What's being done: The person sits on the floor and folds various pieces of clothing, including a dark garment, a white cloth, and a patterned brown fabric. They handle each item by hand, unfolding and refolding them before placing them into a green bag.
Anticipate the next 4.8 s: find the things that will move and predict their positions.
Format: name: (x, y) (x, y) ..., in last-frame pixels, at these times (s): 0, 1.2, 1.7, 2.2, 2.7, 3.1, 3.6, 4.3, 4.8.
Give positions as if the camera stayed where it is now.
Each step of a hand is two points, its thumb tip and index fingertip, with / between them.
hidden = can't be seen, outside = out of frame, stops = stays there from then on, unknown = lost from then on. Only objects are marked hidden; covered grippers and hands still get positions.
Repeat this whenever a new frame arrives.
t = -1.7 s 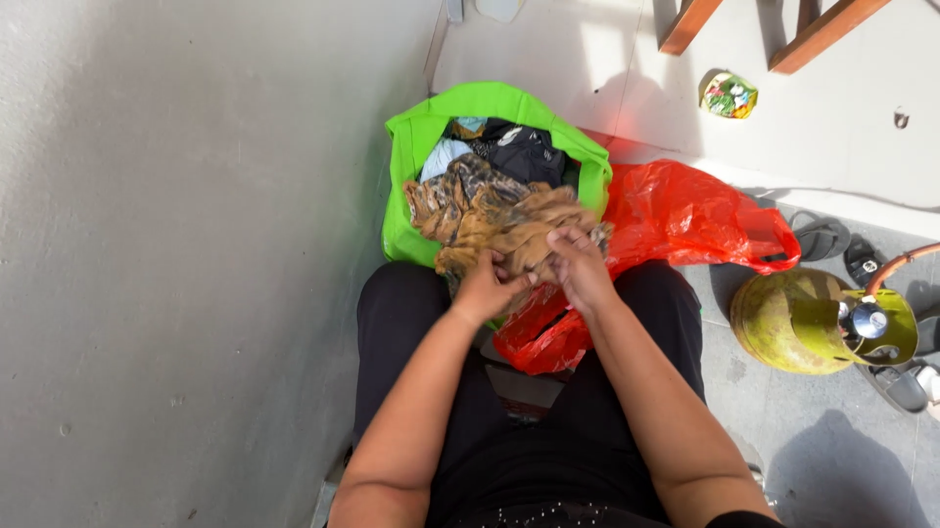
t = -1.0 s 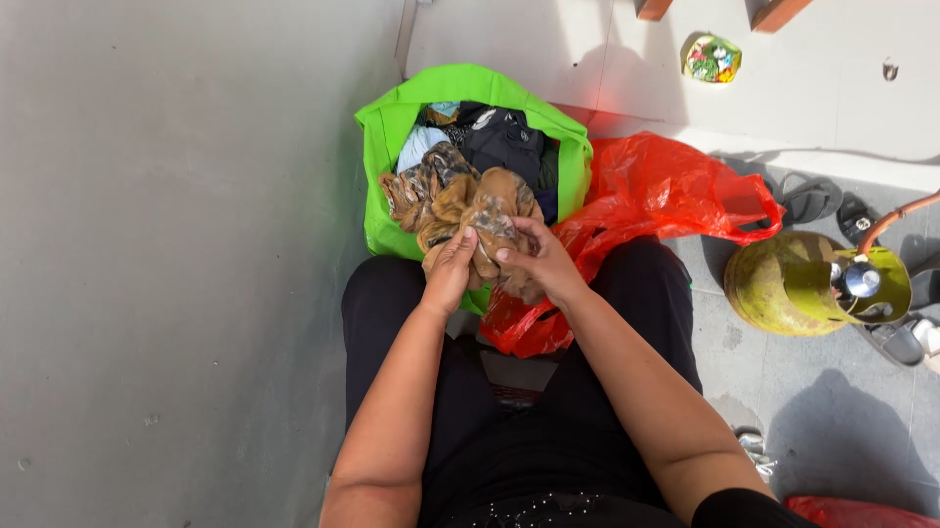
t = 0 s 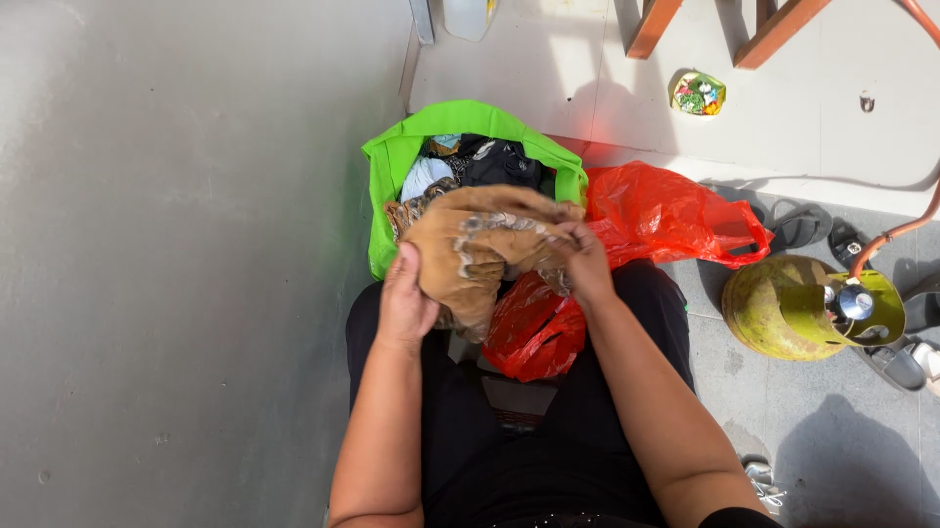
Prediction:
brown patterned garment: (482, 242) (489, 257) (497, 253) (490, 231) (476, 245) (493, 230) (489, 228) (498, 221) (484, 241)
left hand: (403, 246)/(429, 227) (436, 280)/(435, 271) (488, 292)/(480, 275) (455, 242)/(407, 219) (506, 284)/(461, 251) (466, 259)/(462, 258) (438, 251)/(421, 240) (454, 231)/(464, 226) (404, 238)/(420, 225)
right hand: (548, 238)/(552, 226) (558, 251)/(554, 231) (563, 231)/(567, 221) (593, 189)/(610, 173) (520, 241)/(522, 236) (573, 192)/(591, 176) (561, 230)/(560, 224) (526, 246)/(533, 228) (549, 229)/(557, 216)

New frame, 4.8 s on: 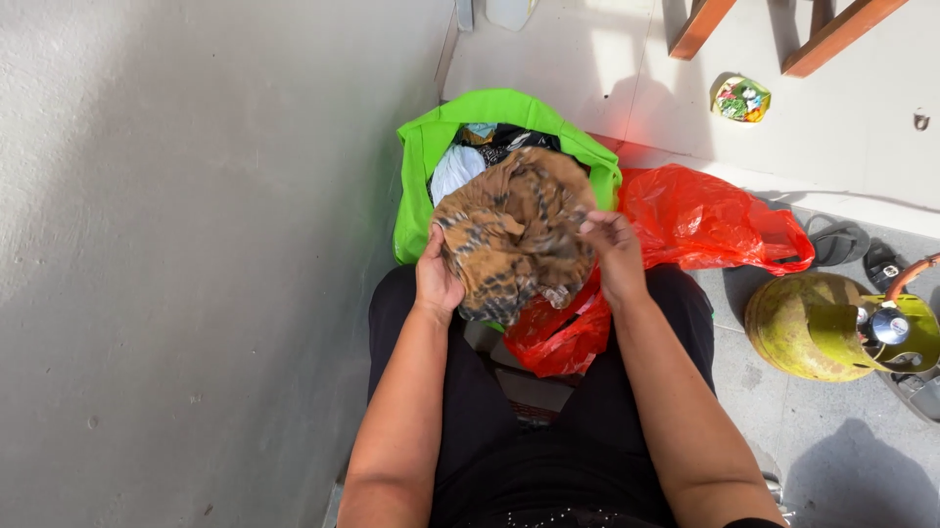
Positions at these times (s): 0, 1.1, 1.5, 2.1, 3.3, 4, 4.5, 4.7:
brown patterned garment: (514, 235) (547, 238) (535, 233) (543, 230) (534, 242) stops
left hand: (435, 225)/(452, 214) (485, 230)/(500, 236) (568, 272)/(548, 242) (569, 270)/(564, 247) (494, 231)/(497, 226) (532, 245)/(536, 249) (526, 241)/(524, 244) (530, 256)/(513, 239)
right hand: (581, 229)/(590, 216) (626, 213)/(635, 168) (604, 227)/(602, 178) (633, 248)/(623, 171) (566, 246)/(568, 238) (603, 217)/(607, 230) (593, 221)/(593, 231) (597, 218)/(601, 226)

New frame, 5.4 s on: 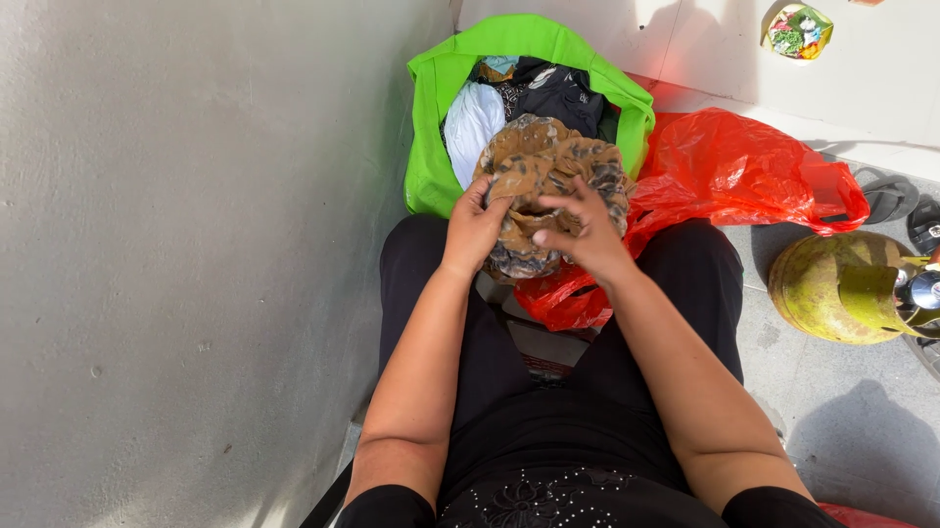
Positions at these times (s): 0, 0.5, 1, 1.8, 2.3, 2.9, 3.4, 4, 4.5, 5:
brown patterned garment: (546, 188) (541, 190) (551, 178) (561, 173) (566, 165) (571, 158) (561, 146) (574, 170) (605, 177) (572, 186)
left hand: (506, 196)/(509, 186) (558, 245)/(521, 235) (435, 121)/(435, 114) (487, 191)/(482, 192) (548, 234)/(508, 184) (400, 118)/(415, 117) (402, 119)/(404, 81) (506, 192)/(491, 164) (539, 223)/(541, 214) (391, 116)/(415, 94)
right hand: (531, 233)/(541, 196) (594, 171)/(597, 177) (708, 141)/(694, 145) (713, 121)/(692, 123) (731, 115)/(716, 59) (765, 81)/(779, 16) (748, 88)/(759, 27) (711, 122)/(703, 73) (742, 164)/(752, 54) (762, 114)/(772, 78)

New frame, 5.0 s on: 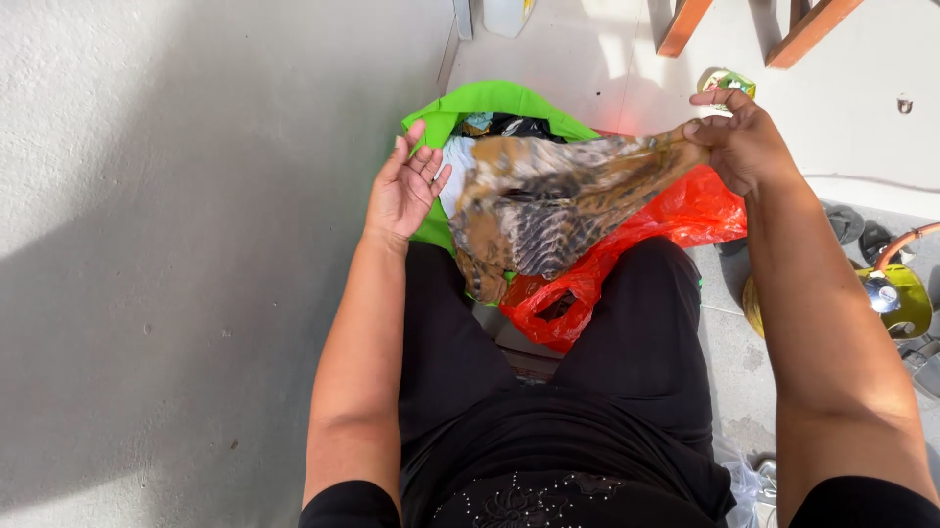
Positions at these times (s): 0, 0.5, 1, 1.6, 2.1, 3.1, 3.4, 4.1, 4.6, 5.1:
brown patterned garment: (551, 198) (559, 197) (554, 189) (552, 191) (588, 166) (536, 188) (523, 208) (487, 188) (522, 241) (518, 236)
left hand: (399, 143)/(418, 127) (536, 220)/(510, 201) (448, 170)/(449, 154) (573, 232)/(561, 199) (506, 211)/(490, 171) (570, 239)/(507, 164) (522, 199)/(522, 203) (468, 122)/(475, 112) (544, 233)/(529, 234) (510, 234)/(506, 220)
right hand: (695, 126)/(697, 100) (667, 114)/(652, 78) (711, 118)/(720, 87) (590, 151)/(607, 133) (722, 85)/(738, 60) (578, 147)/(592, 98) (592, 175)/(583, 144) (524, 255)/(522, 207) (531, 256)/(544, 230) (529, 257)/(540, 242)

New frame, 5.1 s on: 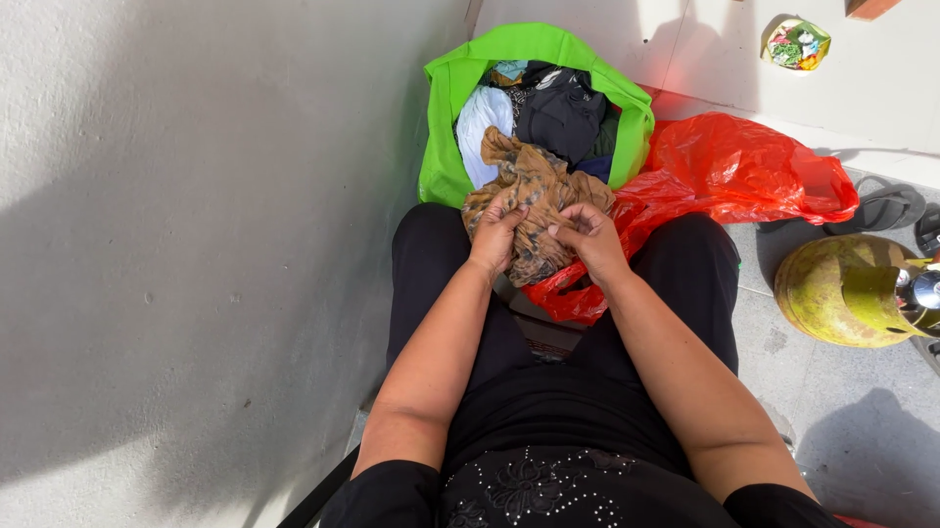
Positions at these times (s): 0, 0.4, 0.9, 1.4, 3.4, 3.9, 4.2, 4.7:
brown patterned garment: (535, 208) (533, 208) (544, 207) (560, 141) (573, 53) (583, 153) (565, 175) (557, 157)
left hand: (526, 205)/(522, 189) (498, 201)/(489, 183) (503, 197)/(491, 183) (390, 133)/(397, 125) outside (385, 146)/(383, 153) (380, 199)/(382, 209) (537, 210)/(498, 166)
right hand: (545, 233)/(558, 216) (544, 243)/(550, 241) (646, 166)/(632, 171) (824, 64)/(800, 55) outside (850, 114)/(847, 91) (733, 270)/(722, 255) (568, 265)/(558, 217)

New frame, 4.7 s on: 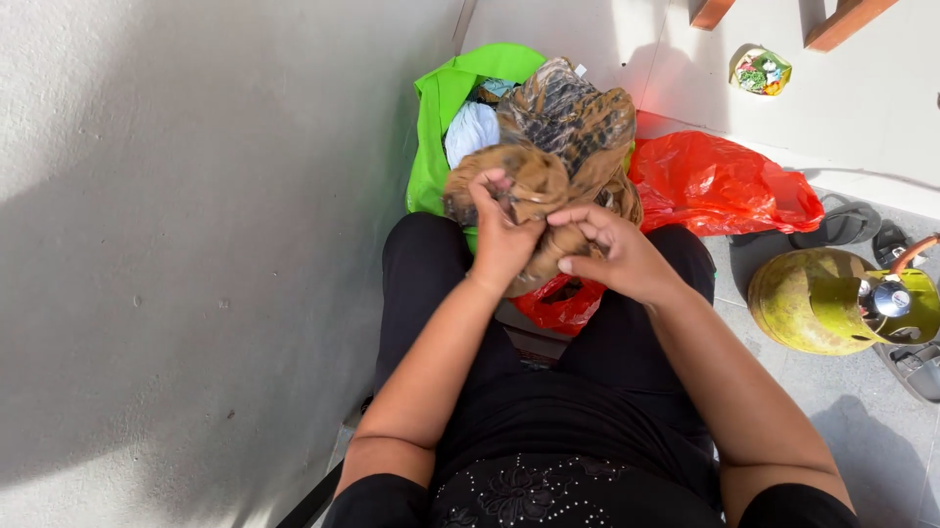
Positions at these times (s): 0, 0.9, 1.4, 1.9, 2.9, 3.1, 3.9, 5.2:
brown patterned garment: (555, 164) (564, 157) (562, 160) (557, 160) (616, 76) (593, 96) (524, 132) (562, 35)
left hand: (534, 216)/(497, 171) (545, 217)/(540, 202) (549, 217)/(543, 211) (562, 240)/(564, 220) outside outside (579, 40)/(580, 8) (329, 13)/outside
right hand: (565, 269)/(556, 221) (551, 242)/(563, 203) (559, 232)/(569, 199) (544, 260)/(555, 179) outside outside (546, 187)/(546, 151) (748, 54)/(773, 51)

